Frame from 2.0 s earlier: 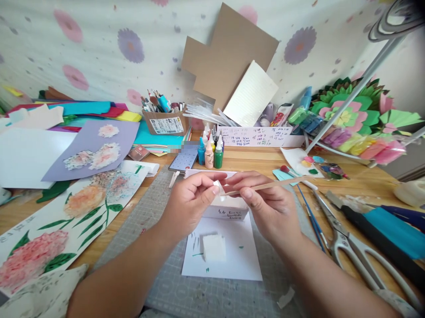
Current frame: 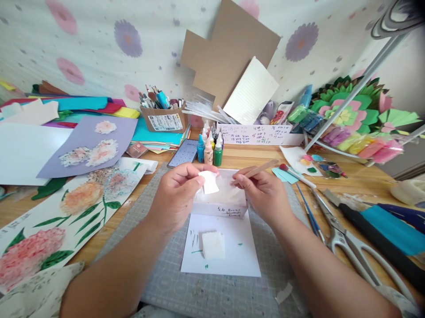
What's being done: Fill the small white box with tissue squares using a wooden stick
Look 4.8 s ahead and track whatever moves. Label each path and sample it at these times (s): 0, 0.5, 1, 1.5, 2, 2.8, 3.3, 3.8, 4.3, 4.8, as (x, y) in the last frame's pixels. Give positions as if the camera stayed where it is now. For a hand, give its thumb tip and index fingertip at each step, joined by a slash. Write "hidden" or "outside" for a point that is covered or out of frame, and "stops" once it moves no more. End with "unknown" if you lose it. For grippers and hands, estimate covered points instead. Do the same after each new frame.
wooden stick: (255, 171) (269, 179) (272, 177) (271, 178) (268, 173) (268, 180) stops
small stack of white tissue squares: (209, 182) (220, 187) (219, 189) (220, 189) (217, 189) (220, 188) stops
left hand: (206, 178)/(202, 187) (219, 182)/(217, 190) (219, 184)/(217, 190) (219, 185)/(218, 191) (216, 184)/(216, 191) (218, 182)/(219, 191) (219, 182)/(218, 188) (220, 183)/(220, 189) stops
right hand: (235, 175)/(234, 182) (245, 184)/(240, 185) (248, 180)/(243, 181) (246, 182)/(242, 184) (244, 175)/(239, 178) (244, 185)/(239, 185) (241, 186)/(237, 188) stops

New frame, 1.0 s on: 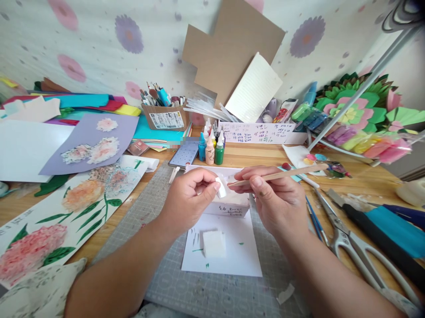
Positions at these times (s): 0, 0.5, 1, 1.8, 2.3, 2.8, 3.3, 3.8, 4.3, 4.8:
right hand: (251, 179)/(246, 180) (248, 181)/(244, 183) (246, 174)/(241, 177) (246, 184)/(241, 184) (243, 185)/(239, 187) (241, 185)/(236, 190) (242, 183)/(238, 187) (243, 183)/(238, 187) (245, 182)/(241, 183) (243, 184)/(238, 185)

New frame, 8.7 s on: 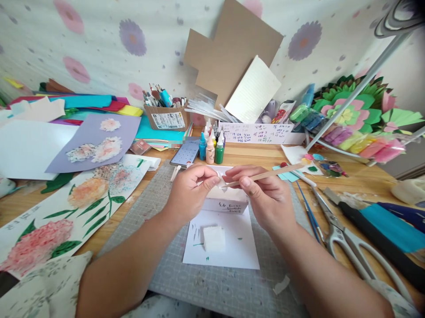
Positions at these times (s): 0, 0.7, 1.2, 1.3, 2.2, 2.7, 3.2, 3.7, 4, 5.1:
wooden stick: (264, 175) (264, 163) (269, 175) (266, 175) (264, 171) (261, 172) (251, 167) (263, 177) (264, 176) (262, 164)
small stack of white tissue squares: (221, 182) (216, 180) (221, 179) (220, 179) (219, 180) (217, 179) (218, 177) (218, 179) (218, 179) (214, 176)
left hand: (220, 176)/(217, 184) (215, 176)/(210, 184) (216, 175)/(213, 181) (218, 173)/(215, 180) (220, 176)/(216, 183) (219, 175)/(216, 180) (215, 174)/(210, 180) (219, 176)/(217, 182) (218, 176)/(216, 181) (211, 172)/(208, 179)
right hand: (240, 179)/(234, 181) (248, 162)/(243, 168) (244, 177)/(238, 179) (239, 179)/(233, 181) (246, 174)/(241, 176) (241, 174)/(236, 177) (237, 170)/(237, 174) (240, 181)/(234, 182) (242, 181)/(237, 180) (242, 166)/(239, 171)

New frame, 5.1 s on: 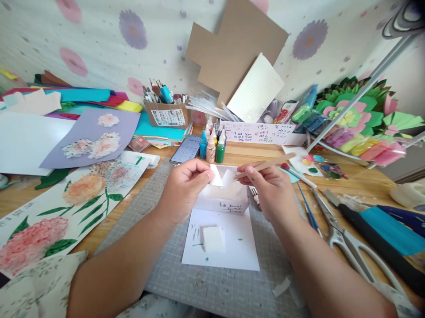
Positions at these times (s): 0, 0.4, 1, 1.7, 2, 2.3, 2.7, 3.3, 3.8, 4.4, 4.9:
wooden stick: (264, 165) (269, 178) (272, 177) (275, 176) (276, 177) (277, 175) (275, 179) (273, 171) (274, 176) (274, 172) (269, 168)
small stack of white tissue squares: (216, 176) (221, 179) (223, 181) (225, 183) (226, 183) (226, 183) (226, 184) (225, 184) (223, 185) (222, 183) (220, 181)
left hand: (213, 172)/(210, 179) (220, 176)/(218, 183) (222, 177)/(221, 185) (224, 182)/(222, 186) (224, 183)/(222, 188) (225, 183)/(223, 189) (224, 184)/(223, 190) (222, 185)/(221, 192) (221, 184)/(219, 191) (218, 184)/(219, 190) (217, 183)/(218, 189)
right hand: (244, 167)/(241, 171) (244, 182)/(239, 182) (246, 179)/(240, 178) (251, 179)/(244, 176) (250, 180)/(244, 177) (253, 177)/(245, 174) (246, 182)/(240, 180) (253, 173)/(246, 173) (251, 178)/(243, 175) (251, 174)/(243, 174) (247, 171)/(242, 175)

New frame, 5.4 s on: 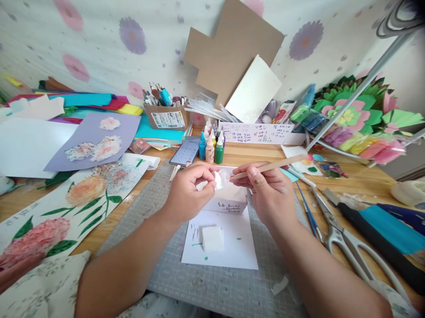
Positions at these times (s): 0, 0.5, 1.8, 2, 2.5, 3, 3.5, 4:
wooden stick: (268, 167) (269, 166) (278, 161) (281, 159) (282, 158) (264, 167) (267, 172) (253, 174)
small stack of white tissue squares: (217, 180) (218, 182) (213, 173) (211, 173) (206, 172) (206, 172) (210, 178) (222, 185)
single white tissue square: hidden (226, 180) (233, 171) (235, 173) (236, 172) hidden hidden hidden
left hand: (215, 182)/(215, 187) (219, 181)/(221, 185) (214, 176)/(213, 180) (211, 175)/(210, 179) (208, 172)/(202, 179) (207, 172)/(202, 179) (213, 179)/(210, 184) (223, 186)/(208, 195)
right hand: (249, 167)/(242, 171) (250, 167)/(244, 172) (263, 157)/(259, 162) (263, 156)/(258, 162) (264, 156)/(259, 161) (244, 172)/(238, 178) (249, 180)/(243, 181) (244, 174)/(240, 179)

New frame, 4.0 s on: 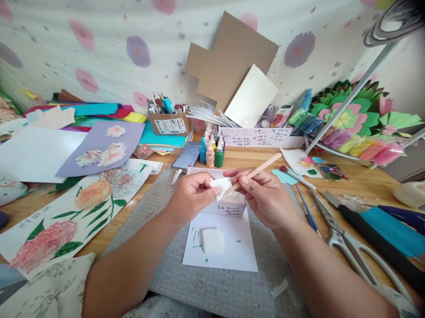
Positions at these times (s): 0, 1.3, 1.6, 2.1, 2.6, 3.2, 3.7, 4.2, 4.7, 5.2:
wooden stick: (249, 177) (255, 170) (254, 170) (275, 165) (265, 178) (264, 175) (271, 166) (275, 162) (276, 166) (262, 171)
small stack of white tissue squares: (221, 187) (228, 181) (229, 181) (225, 180) (221, 184) (220, 186) (220, 182) (214, 179) (222, 186) (218, 192)
left hand: (222, 188)/(208, 197) (220, 187)/(220, 178) (224, 183)/(218, 189) (225, 182)/(215, 189) (223, 184)/(221, 192) (224, 188)/(220, 195) (217, 184)/(213, 190) (210, 179)/(207, 184) (220, 188)/(215, 194) (221, 180)/(222, 195)
right hand: (240, 177)/(237, 182) (249, 165)/(246, 171) (246, 167)/(244, 173) (258, 166)/(255, 169) (242, 182)/(237, 182) (244, 180)/(238, 180) (253, 166)/(249, 170) (257, 160)/(255, 165) (258, 166)/(255, 168) (248, 174)/(244, 177)

